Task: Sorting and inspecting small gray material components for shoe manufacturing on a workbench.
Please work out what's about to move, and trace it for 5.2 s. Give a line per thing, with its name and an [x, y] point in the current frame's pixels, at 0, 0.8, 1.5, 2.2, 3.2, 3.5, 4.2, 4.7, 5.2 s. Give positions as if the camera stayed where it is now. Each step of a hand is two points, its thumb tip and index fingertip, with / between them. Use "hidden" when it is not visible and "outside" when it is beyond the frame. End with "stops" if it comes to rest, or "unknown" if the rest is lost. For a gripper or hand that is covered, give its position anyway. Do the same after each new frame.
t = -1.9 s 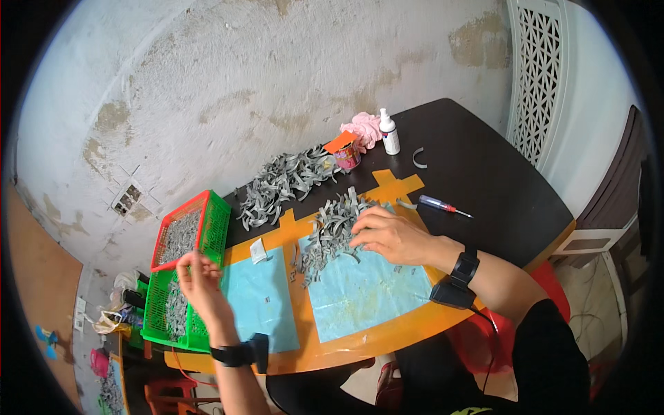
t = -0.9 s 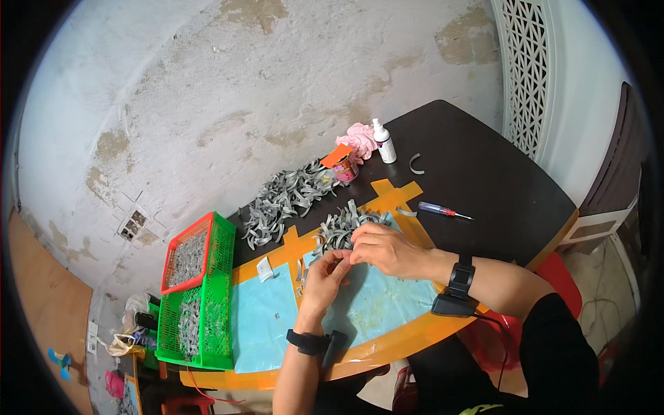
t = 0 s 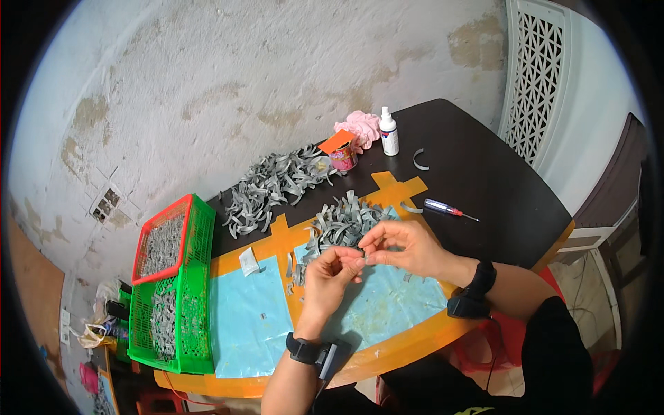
left hand: [363, 259]/[362, 256] [368, 261]/[365, 258] [360, 257]/[363, 257] [349, 254]/[353, 256] [337, 250]/[343, 254] [343, 251]/[348, 255] [347, 252]/[350, 253] [348, 253]/[354, 254] [353, 254]/[360, 256]
right hand: [373, 257]/[368, 248] [381, 240]/[380, 230] [378, 243]/[374, 236] [380, 252]/[375, 246] [377, 245]/[370, 242] [381, 244]/[373, 245] [379, 251]/[374, 241] [383, 236]/[375, 233] [377, 247]/[370, 240]

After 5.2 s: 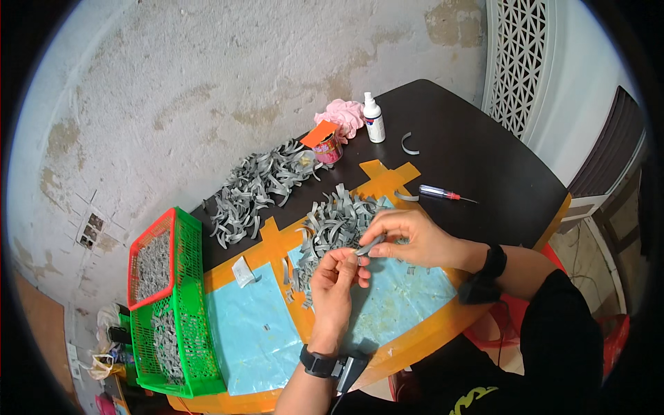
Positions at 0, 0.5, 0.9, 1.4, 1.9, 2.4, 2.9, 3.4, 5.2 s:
gray curved strap piece: [367, 247] [364, 246] [364, 247] [370, 245] [365, 249] [370, 256] [373, 264] stops
left hand: [352, 255]/[359, 255] [352, 255]/[362, 249] [353, 255]/[360, 247] [362, 258]/[364, 249] [357, 259]/[358, 247] [363, 263]/[365, 252] stops
right hand: [377, 245]/[368, 238] [377, 241]/[368, 237] [376, 243]/[369, 238] [384, 231]/[375, 215] [381, 247]/[369, 233] [381, 255]/[367, 235] [384, 261]/[364, 238] [383, 261]/[365, 240] [380, 261]/[360, 231]

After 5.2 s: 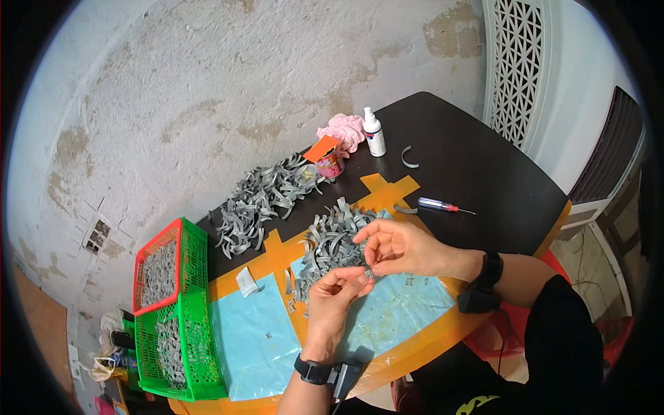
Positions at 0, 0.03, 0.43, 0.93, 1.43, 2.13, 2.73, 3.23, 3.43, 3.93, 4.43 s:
left hand: [363, 277]/[363, 269] [363, 277]/[363, 270] [366, 279]/[365, 272] [367, 279]/[364, 270] [364, 277]/[347, 266] [366, 277]/[348, 268] [367, 278]/[358, 268] [364, 278]/[363, 271] stops
right hand: [378, 272]/[359, 244] [378, 272]/[359, 244] [377, 274]/[359, 244] [377, 269]/[362, 228] [374, 274]/[358, 240] [375, 280]/[359, 244] [377, 277]/[358, 238] [375, 278]/[355, 242] [375, 276]/[357, 242] [379, 270]/[364, 263] [380, 278]/[373, 278]

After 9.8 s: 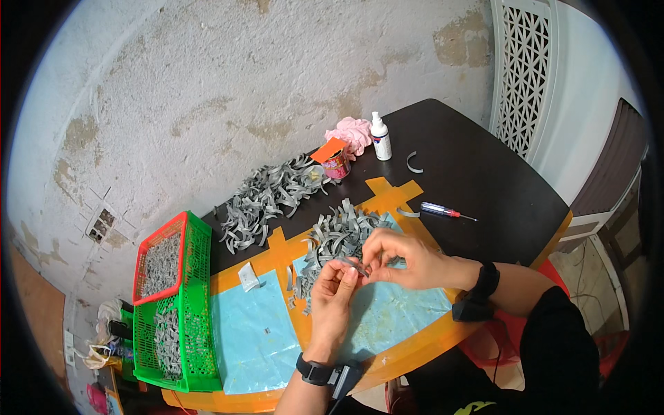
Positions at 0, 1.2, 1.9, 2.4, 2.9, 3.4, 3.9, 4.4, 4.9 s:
gray curved strap piece: [355, 266] [365, 278] [371, 275] stops
left hand: [350, 269]/[355, 264] [369, 284]/[364, 273] [369, 282]/[367, 271] [366, 280]/[364, 272] [369, 286]/[366, 272] [373, 288]/[368, 278] [372, 284]/[367, 273] [375, 287]/[363, 265] [368, 280]/[354, 262]

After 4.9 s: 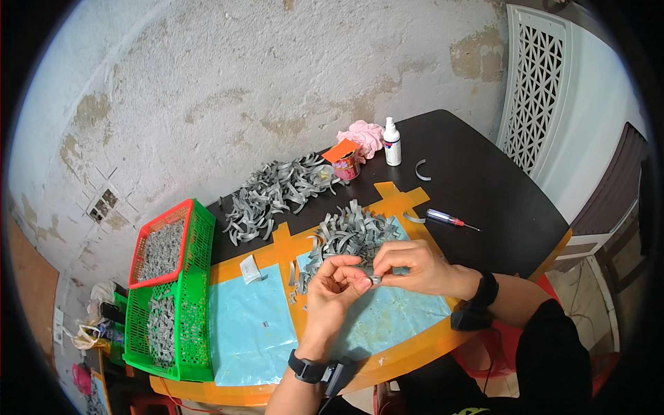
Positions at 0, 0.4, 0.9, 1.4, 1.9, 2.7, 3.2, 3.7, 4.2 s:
gray curved strap piece: [375, 280] [373, 281] [372, 279] [373, 280] [174, 278] hidden hidden hidden hidden
gray curved strap piece: [415, 219] [415, 219] [415, 219] [415, 219] [407, 211] [373, 273] [372, 256] [387, 257] [388, 255]
left hand: [371, 280]/[359, 262] [371, 281]/[358, 264] [367, 277]/[360, 262] [369, 279]/[365, 267] [172, 288]/[171, 278] [358, 268]/[362, 263] [363, 269]/[364, 255] [374, 282]/[371, 274] [360, 271]/[360, 261]
right hand: [381, 284]/[378, 270] [382, 283]/[378, 274] [382, 282]/[377, 273] [382, 283]/[378, 275] [409, 216]/[408, 207] [383, 267]/[373, 268] [385, 260]/[384, 253] stops

